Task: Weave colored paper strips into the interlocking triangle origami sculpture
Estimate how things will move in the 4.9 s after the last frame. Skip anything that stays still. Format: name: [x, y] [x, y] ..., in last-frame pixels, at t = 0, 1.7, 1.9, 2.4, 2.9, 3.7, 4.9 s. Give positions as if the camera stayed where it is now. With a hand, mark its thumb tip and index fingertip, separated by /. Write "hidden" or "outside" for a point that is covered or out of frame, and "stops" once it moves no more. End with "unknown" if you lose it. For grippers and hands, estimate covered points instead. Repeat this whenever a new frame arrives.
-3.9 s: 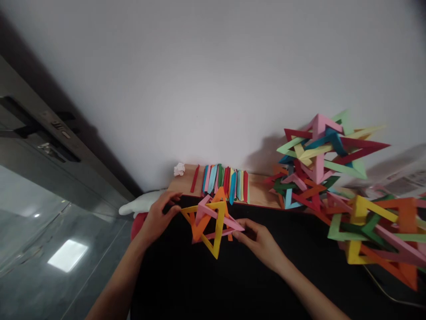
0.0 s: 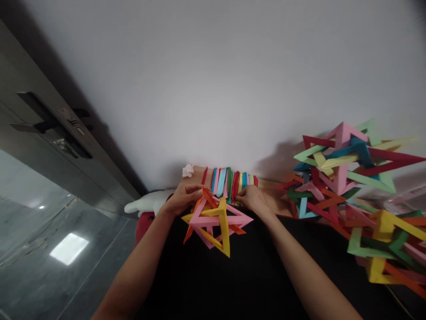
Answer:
orange folded paper strip: hidden [246, 185] [234, 191] [255, 214] [262, 225] [236, 221] [241, 225]
left hand: [204, 194]/[209, 192] [203, 192]/[206, 192] [204, 193]/[206, 192] [205, 194]/[207, 192] [205, 194]/[208, 194] [207, 200]/[210, 195] [211, 200]/[213, 195]
right hand: [238, 198]/[241, 204] [246, 199]/[252, 206] [249, 199]/[254, 203] [284, 221]/[277, 220] [283, 232]/[282, 224] [261, 235]/[254, 216] [212, 201]/[215, 197]

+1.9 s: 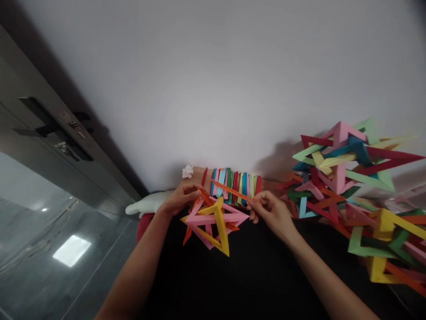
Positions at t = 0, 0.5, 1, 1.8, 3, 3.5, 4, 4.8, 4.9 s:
orange folded paper strip: [234, 192] [254, 214] [261, 225] [236, 222] [241, 225] [238, 223] stops
left hand: [203, 194]/[206, 193] [204, 195]/[207, 193] [205, 195]/[207, 195] [206, 201]/[210, 196] [211, 201]/[212, 196] stops
right hand: [248, 200]/[254, 203] [284, 221]/[277, 220] [283, 232]/[281, 224] [260, 235]/[254, 216] [212, 202]/[214, 198] [213, 197]/[213, 199] stops

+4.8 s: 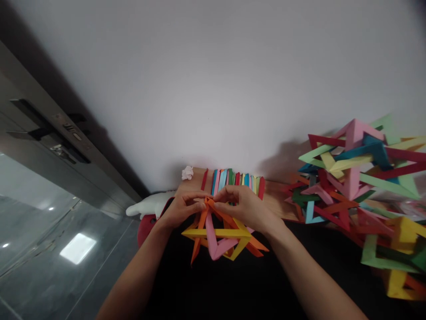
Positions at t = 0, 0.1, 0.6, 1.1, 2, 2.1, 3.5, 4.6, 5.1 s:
yellow, pink and orange origami sculpture: [218, 232] [218, 232] [218, 235] [218, 235] [220, 236] [220, 236] [221, 239] [223, 245] [221, 274]
orange folded paper strip: [239, 228] [239, 229] [237, 228] [238, 229] [238, 228] [238, 228] [237, 228] [241, 244] [245, 287]
left hand: [208, 205]/[213, 197] [208, 204]/[213, 198] [209, 204]/[215, 201] [209, 205]/[215, 201] [212, 207]/[209, 202] [213, 206]/[210, 202] [217, 211]/[212, 206] [218, 221]/[218, 208] [211, 233]/[214, 231]
right hand: [213, 205]/[213, 206] [214, 204]/[213, 206] [216, 209]/[213, 202] [215, 209]/[214, 207] [213, 204]/[206, 201] [213, 204]/[204, 203] [214, 213]/[204, 208] [216, 214]/[215, 204] [210, 239]/[219, 241]

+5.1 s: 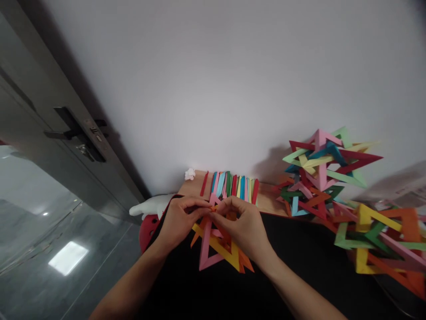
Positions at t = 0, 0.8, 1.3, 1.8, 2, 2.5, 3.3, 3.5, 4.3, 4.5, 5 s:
yellow, pink and orange origami sculpture: [218, 237] [214, 231] [215, 221] [214, 215] [214, 214] [216, 218] stops
orange folded paper strip: [235, 244] [224, 227] [229, 212] [230, 212] [230, 212] [232, 215] stops
left hand: [211, 209]/[213, 209] [218, 198]/[215, 189] [218, 192]/[221, 189] [221, 194]/[226, 192] [219, 196]/[226, 191] [222, 197]/[224, 195] [222, 196]/[224, 198] stops
right hand: [210, 213]/[216, 215] [221, 205]/[215, 202] [225, 194]/[217, 190] [225, 193]/[221, 191] [226, 192]/[222, 193] [231, 195]/[224, 194] [228, 196]/[223, 196] stops

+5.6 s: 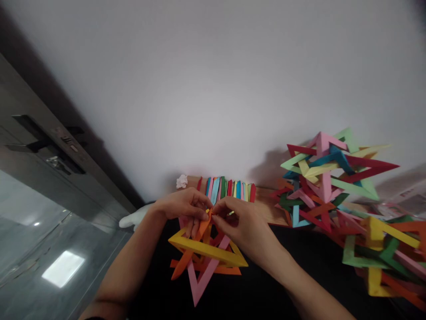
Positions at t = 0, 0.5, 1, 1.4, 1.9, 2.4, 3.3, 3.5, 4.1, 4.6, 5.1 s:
yellow, pink and orange origami sculpture: [206, 251] [206, 251] [206, 251] [206, 250] [206, 251] [208, 253] [210, 258] [212, 259] [214, 265] [215, 266] [215, 261]
left hand: [212, 221]/[215, 218] [212, 221]/[214, 218] [211, 221]/[215, 219] [212, 220]/[215, 219] [213, 221]/[216, 219] [214, 222]/[218, 220] [218, 225]/[219, 224] [219, 226]/[218, 225] [223, 233]/[223, 233] [224, 233]/[220, 236] [221, 226]/[221, 230]
right hand: [217, 217]/[212, 218] [215, 216]/[212, 215] [217, 217]/[212, 219] [219, 216]/[212, 218] [218, 217]/[213, 220] [218, 217]/[214, 220] [219, 220]/[216, 221] [220, 221]/[217, 219] [220, 229]/[217, 221] [217, 232]/[218, 223] [221, 225]/[218, 223]

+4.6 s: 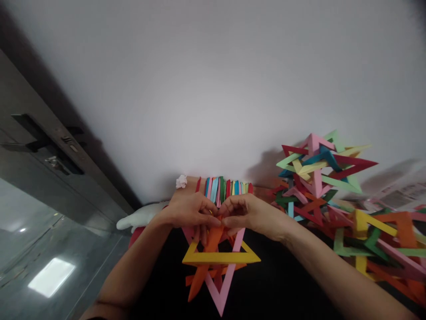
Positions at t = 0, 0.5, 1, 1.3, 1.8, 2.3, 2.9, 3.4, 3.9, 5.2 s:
yellow, pink and orange origami sculpture: [218, 257] [218, 253] [218, 253] [219, 265] [220, 278] [217, 275] [215, 272] [214, 268] [213, 266] [211, 269]
orange folded paper strip: [231, 240] [231, 234] [231, 236] [232, 247] [232, 265] hidden hidden hidden hidden hidden
left hand: [227, 227]/[222, 230] [223, 221]/[223, 225] [224, 220]/[223, 227] [221, 233]/[227, 235] [220, 246]/[228, 244] [216, 240]/[219, 236] [215, 234]/[218, 233] [213, 227]/[215, 234] [210, 222]/[214, 232] [215, 226]/[217, 233]
right hand: [220, 225]/[220, 218] [223, 220]/[220, 217] [223, 221]/[221, 219] [224, 233]/[221, 233] [221, 247]/[221, 246] [221, 245]/[218, 246] [220, 236]/[218, 239] [224, 239]/[220, 236] [222, 239]/[217, 240] [221, 241]/[215, 246]

